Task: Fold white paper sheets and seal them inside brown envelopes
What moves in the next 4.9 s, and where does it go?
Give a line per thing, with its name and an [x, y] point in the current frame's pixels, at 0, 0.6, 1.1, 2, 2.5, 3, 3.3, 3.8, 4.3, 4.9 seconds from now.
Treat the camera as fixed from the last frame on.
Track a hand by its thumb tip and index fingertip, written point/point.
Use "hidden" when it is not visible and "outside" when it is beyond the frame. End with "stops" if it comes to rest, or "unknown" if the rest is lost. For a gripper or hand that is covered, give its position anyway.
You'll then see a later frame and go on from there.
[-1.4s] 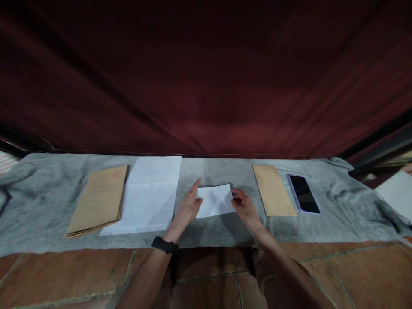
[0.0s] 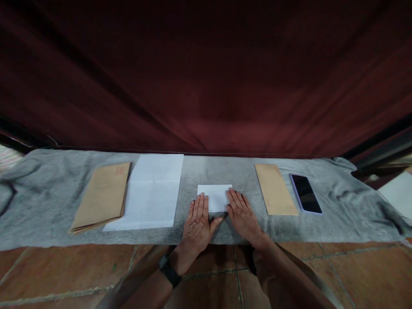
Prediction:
folded white paper: [215, 197] [215, 198] [215, 198] [216, 198] [216, 197] [216, 195] [238, 175] [218, 199] stops
left hand: [219, 219]/[209, 198] [225, 222]/[228, 205] [211, 214]/[208, 197] [222, 201]/[219, 187] [213, 200]/[208, 187] [214, 198]/[209, 186] [218, 192]/[216, 181] [208, 198]/[210, 194] [204, 197]/[206, 194] [225, 211]/[220, 193]
right hand: [230, 208]/[227, 193] [216, 206]/[213, 193] [223, 205]/[221, 190] [231, 199]/[230, 186] [234, 196]/[233, 195] [231, 194]/[231, 189] [249, 187]/[245, 180] [226, 200]/[221, 191] [222, 205]/[213, 198] [217, 214]/[211, 197]

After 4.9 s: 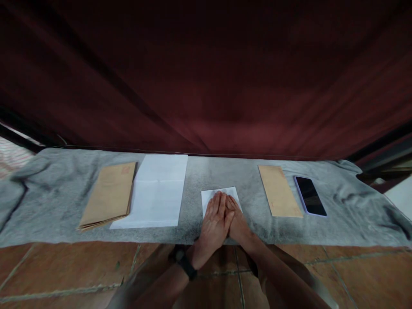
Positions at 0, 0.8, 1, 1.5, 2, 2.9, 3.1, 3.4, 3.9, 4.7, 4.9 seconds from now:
left hand: [229, 212]/[224, 193] [215, 209]/[209, 194] [210, 206]/[206, 192] [221, 217]/[222, 201] [211, 208]/[205, 193] [209, 203]/[211, 196] [212, 205]/[213, 201] [215, 208]/[216, 205] [217, 203]/[216, 201] [212, 197]/[206, 178] [214, 201]/[208, 179]
right hand: [221, 214]/[215, 198] [231, 206]/[229, 192] [236, 204]/[234, 191] [227, 210]/[222, 197] [237, 202]/[237, 191] [237, 199]/[236, 193] [237, 201]/[237, 199] [238, 203]/[236, 190] [238, 199]/[237, 189] [237, 197]/[236, 194] [237, 198]/[237, 195]

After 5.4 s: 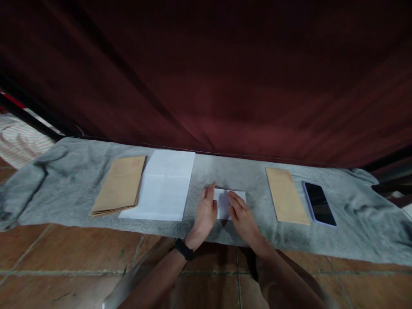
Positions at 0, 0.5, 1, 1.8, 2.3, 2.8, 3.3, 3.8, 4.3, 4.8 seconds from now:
folded white paper: [227, 204] [228, 204] [227, 204] [228, 204] [228, 204] [229, 206] [232, 201] [238, 202] [224, 206] [227, 202]
left hand: [213, 201]/[215, 183] [235, 222]/[230, 201] [220, 217]/[219, 199] [223, 212]/[227, 195] [216, 205]/[215, 191] [212, 197]/[208, 185] [217, 190]/[217, 185] [226, 200]/[225, 192] [215, 191]/[222, 192] [241, 220]/[239, 203]
right hand: [233, 207]/[227, 194] [229, 216]/[225, 199] [240, 212]/[238, 197] [228, 213]/[226, 197] [240, 205]/[239, 192] [223, 222]/[221, 206] [235, 211]/[226, 198] [248, 196]/[245, 195] [239, 209]/[240, 210] [240, 210]/[242, 213]

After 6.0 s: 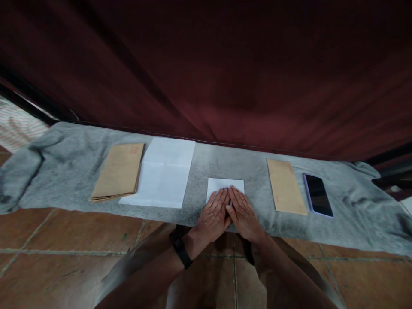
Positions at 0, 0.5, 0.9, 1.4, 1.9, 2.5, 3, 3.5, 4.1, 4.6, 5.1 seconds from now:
folded white paper: [225, 192] [228, 192] [230, 192] [230, 190] [231, 190] [231, 191] [227, 192] [227, 192] [227, 192] [232, 201] [232, 201]
left hand: [230, 215]/[232, 195] [223, 208]/[223, 189] [218, 201]/[216, 184] [223, 205]/[224, 188] [224, 201]/[227, 188] [222, 199]/[223, 184] [213, 196]/[212, 181] [210, 196]/[211, 182] [231, 223]/[234, 203] [144, 175]/[141, 167] [119, 191]/[98, 184]
right hand: [228, 208]/[229, 190] [236, 206]/[236, 189] [239, 205]/[240, 189] [246, 197]/[244, 189] [242, 196]/[239, 188] [231, 199]/[232, 185] [238, 193]/[240, 180] [245, 189]/[246, 177] [236, 190]/[231, 179] stops

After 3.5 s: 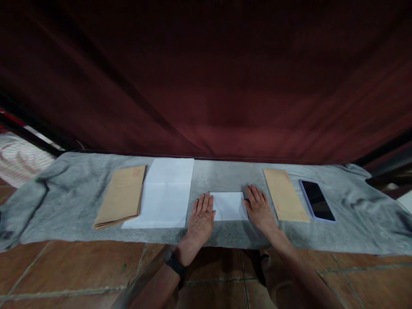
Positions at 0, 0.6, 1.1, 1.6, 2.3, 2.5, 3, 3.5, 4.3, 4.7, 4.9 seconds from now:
folded white paper: [228, 206] [228, 206] [233, 214] stops
brown envelope: [122, 195] [122, 195] [122, 195] [123, 192] [109, 195] [133, 182] [204, 188] [217, 190] [223, 210] [222, 210] [222, 206]
left hand: [212, 212]/[213, 197] [235, 238]/[236, 217] [147, 197]/[144, 189] [123, 215]/[102, 210] [94, 209]/[86, 215] [146, 201]/[137, 197] [225, 202]/[219, 194] [230, 205]/[227, 202] [228, 227]/[235, 196] [228, 222]/[237, 196] [229, 218]/[233, 192]
right hand: [246, 201]/[246, 188] [237, 203]/[232, 192] [239, 203]/[232, 194] [239, 203]/[232, 194] [238, 204]/[231, 195] [236, 200]/[231, 193] [228, 196]/[222, 194] [231, 197]/[226, 195] [240, 210]/[236, 206] [243, 207]/[238, 201] [244, 199]/[240, 190]

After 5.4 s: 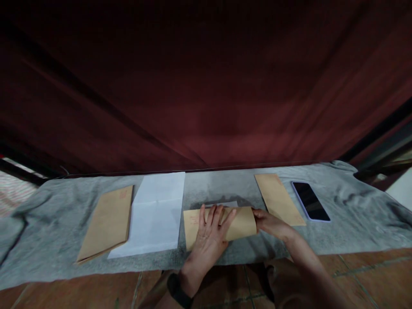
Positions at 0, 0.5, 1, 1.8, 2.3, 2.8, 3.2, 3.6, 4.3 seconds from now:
folded white paper: [224, 204] [224, 204] [221, 219] [233, 218] [241, 214] [251, 209] [245, 190] [241, 192] [239, 197]
brown envelope: [220, 226] [216, 227] [183, 214] [180, 215] [192, 216] [190, 216] [194, 215] [194, 215] [199, 220]
left hand: [225, 236]/[234, 211] [219, 235]/[232, 210] [191, 225]/[184, 193] [187, 225]/[182, 195] [196, 231]/[196, 198] [196, 230]/[195, 197] [198, 231]/[199, 198] [200, 231]/[201, 197] [206, 238]/[207, 202]
right hand: [245, 225]/[238, 218] [240, 220]/[235, 217] [228, 210]/[222, 201] [243, 212]/[242, 213] [247, 206]/[246, 205] [253, 202]/[254, 201] [254, 193]/[253, 188] [250, 195]/[249, 190] [245, 200]/[245, 197]

